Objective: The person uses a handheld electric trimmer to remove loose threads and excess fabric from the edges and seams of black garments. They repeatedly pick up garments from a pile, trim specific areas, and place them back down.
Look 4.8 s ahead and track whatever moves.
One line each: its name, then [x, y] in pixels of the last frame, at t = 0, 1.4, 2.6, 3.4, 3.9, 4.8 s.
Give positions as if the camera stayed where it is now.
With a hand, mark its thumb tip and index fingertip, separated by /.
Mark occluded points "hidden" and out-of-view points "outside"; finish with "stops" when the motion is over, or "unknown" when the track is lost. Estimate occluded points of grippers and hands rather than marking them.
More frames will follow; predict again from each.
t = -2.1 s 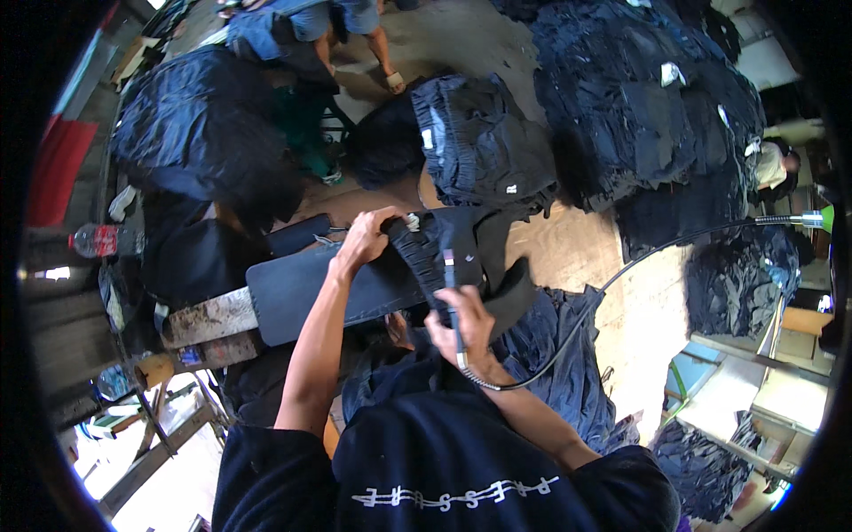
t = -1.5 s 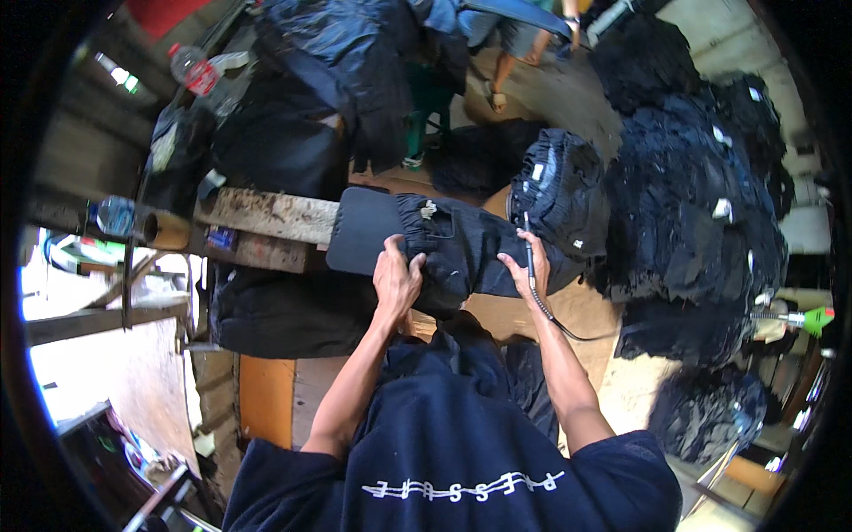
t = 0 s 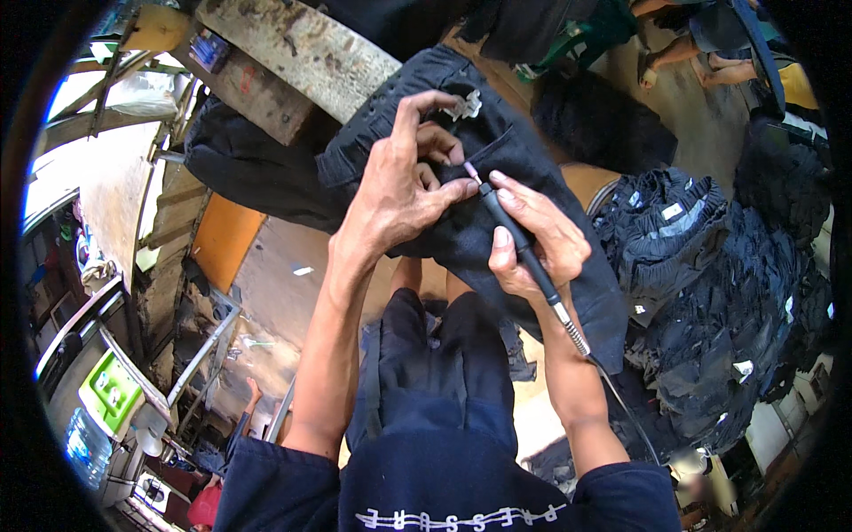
black handheld rotary trimmer: [520, 246] [517, 245] [531, 236] [539, 231] [543, 228] [607, 263]
black pants with elastic waistband: [493, 186] [475, 224] [487, 214] [491, 209] [491, 207] [509, 200]
left hand: [466, 188]/[450, 101] [472, 185]/[439, 106] [471, 188]/[435, 99] [470, 188]/[435, 99] [472, 190]/[440, 100] [467, 188]/[402, 94]
right hand: [500, 220]/[504, 188] [505, 225]/[505, 191] [515, 217]/[522, 187] [524, 212]/[533, 181] [524, 212]/[537, 180] [608, 223]/[596, 196]

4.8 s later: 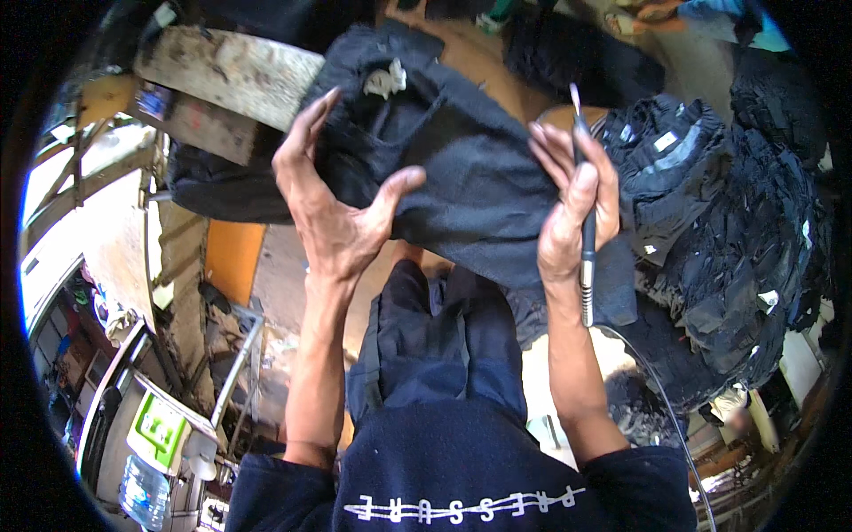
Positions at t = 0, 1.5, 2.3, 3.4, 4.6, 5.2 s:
black handheld rotary trimmer: [587, 213] [495, 183] [496, 185] [510, 185] [621, 180] [627, 284]
black pants with elastic waistband: [459, 166] [420, 174] [411, 180] [409, 176] [437, 178] [433, 166]
left hand: [418, 162]/[320, 91] [403, 73]/[317, 16] [397, 66]/[312, 13] [400, 72]/[315, 19] [378, 105]/[315, 70] [592, 213]/[579, 187]
right hand: [579, 169]/[562, 140] [457, 158]/[450, 131] [464, 162]/[454, 132] [478, 157]/[473, 128] [581, 133]/[584, 117] [616, 264]/[620, 245]

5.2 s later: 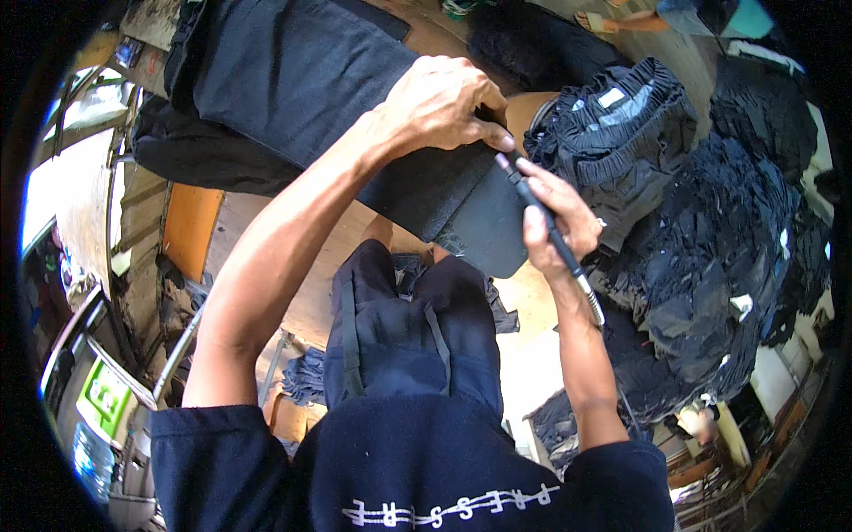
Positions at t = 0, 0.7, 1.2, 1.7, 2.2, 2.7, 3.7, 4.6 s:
black handheld rotary trimmer: [549, 226] [545, 221] [537, 228] [529, 235] [523, 243] [520, 244] [535, 227] [524, 242]
black pants with elastic waistband: [326, 93] [398, 166] [397, 176] stops
right hand: [533, 201]/[536, 177] [527, 198]/[524, 173] [523, 208]/[517, 181] [515, 216]/[507, 194] [503, 229]/[493, 208] [502, 232]/[490, 212] [521, 210]/[518, 180] [508, 227]/[496, 203]

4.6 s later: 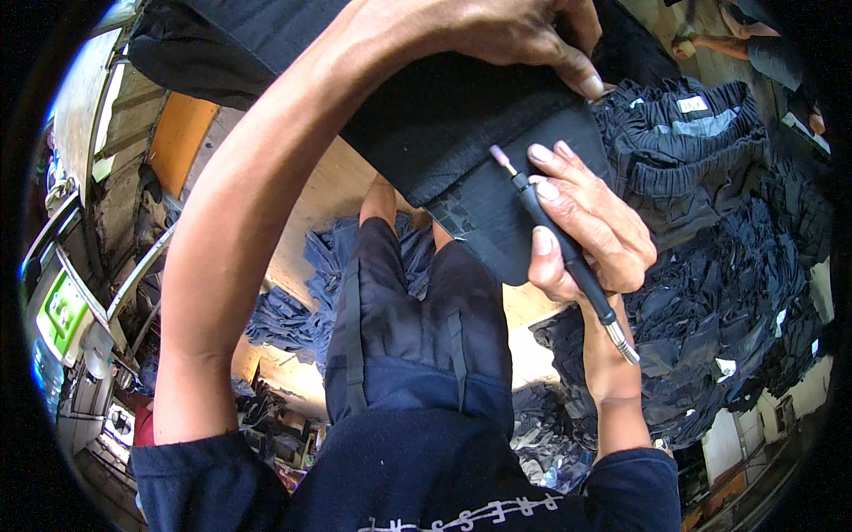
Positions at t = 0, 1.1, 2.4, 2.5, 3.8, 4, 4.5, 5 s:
black handheld rotary trimmer: [566, 249] [566, 250] [519, 287] [517, 280] [539, 263] [538, 265] [556, 250] [580, 236]
black pants with elastic waistband: [399, 100] [401, 91] [412, 96] [414, 89] [405, 99] [409, 95] [406, 93] [412, 90]
left hand: [591, 93]/[572, 56] [592, 71]/[567, 48] [592, 81]/[584, 63] stops
right hand: [546, 218]/[542, 176] [549, 216]/[555, 185] [493, 256]/[481, 232] [494, 254]/[480, 230] [523, 234]/[513, 203] [521, 235]/[510, 205] [548, 221]/[548, 183] [569, 205]/[579, 165]

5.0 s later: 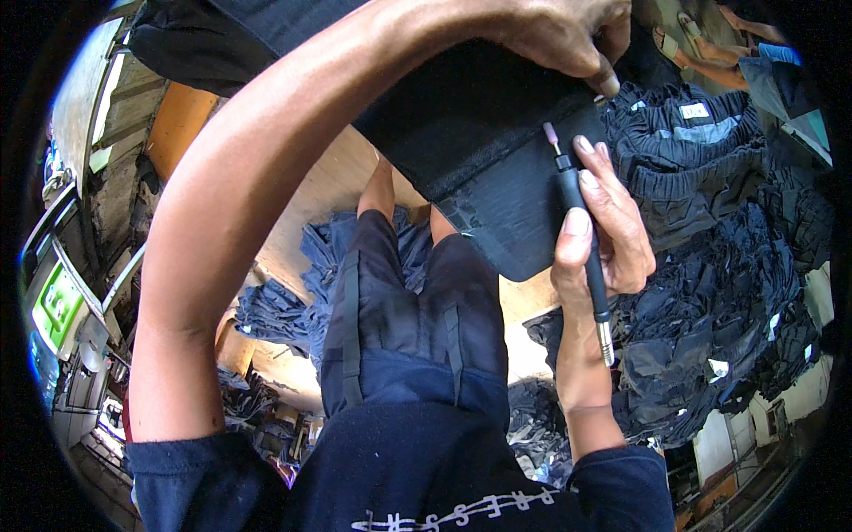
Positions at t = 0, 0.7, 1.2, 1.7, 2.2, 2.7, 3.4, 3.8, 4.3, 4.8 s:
black handheld rotary trimmer: [583, 237] [641, 241] [646, 158] [630, 189] [619, 187] [624, 178] [654, 257] [633, 266] [644, 355] [804, 304]
black pants with elastic waistband: [419, 86] [420, 90] outside outside outside outside [400, 51] [417, 28] [503, 139] [680, 164]
left hand: [606, 87]/[596, 65] [612, 73]/[599, 48] [169, 50]/[136, 44] unknown
right hand: [574, 206]/[585, 168] [661, 257]/[660, 176] [602, 80]/[638, 80] [600, 107]/[611, 104] [597, 117]/[613, 110] [578, 128]/[598, 122] [613, 202]/[630, 194] [607, 205]/[626, 201] [645, 312]/[652, 312] [824, 263]/[828, 267]

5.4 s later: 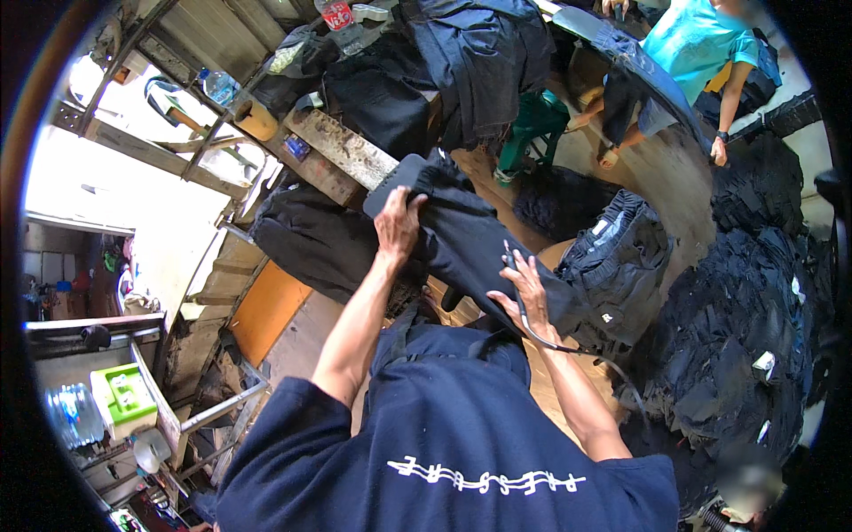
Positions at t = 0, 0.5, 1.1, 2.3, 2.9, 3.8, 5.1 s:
black handheld rotary trimmer: [516, 285] [508, 269] [457, 213] [472, 212] [435, 215] [410, 234] [413, 226]
black pants with elastic waistband: [473, 239] [443, 222] [421, 210] [424, 213] [413, 214] [411, 209] [416, 204]
left hand: [421, 199]/[407, 194] [406, 208]/[386, 188] [399, 210]/[388, 191] [395, 216]/[389, 191] [390, 225]/[375, 192] [387, 227]/[364, 194] [389, 229]/[361, 198]
right hand: [489, 293]/[503, 273] [488, 235]/[491, 232] [442, 199]/[447, 189] [461, 190]/[471, 180] [420, 204]/[425, 193] [400, 229]/[398, 217] [405, 220]/[404, 210]

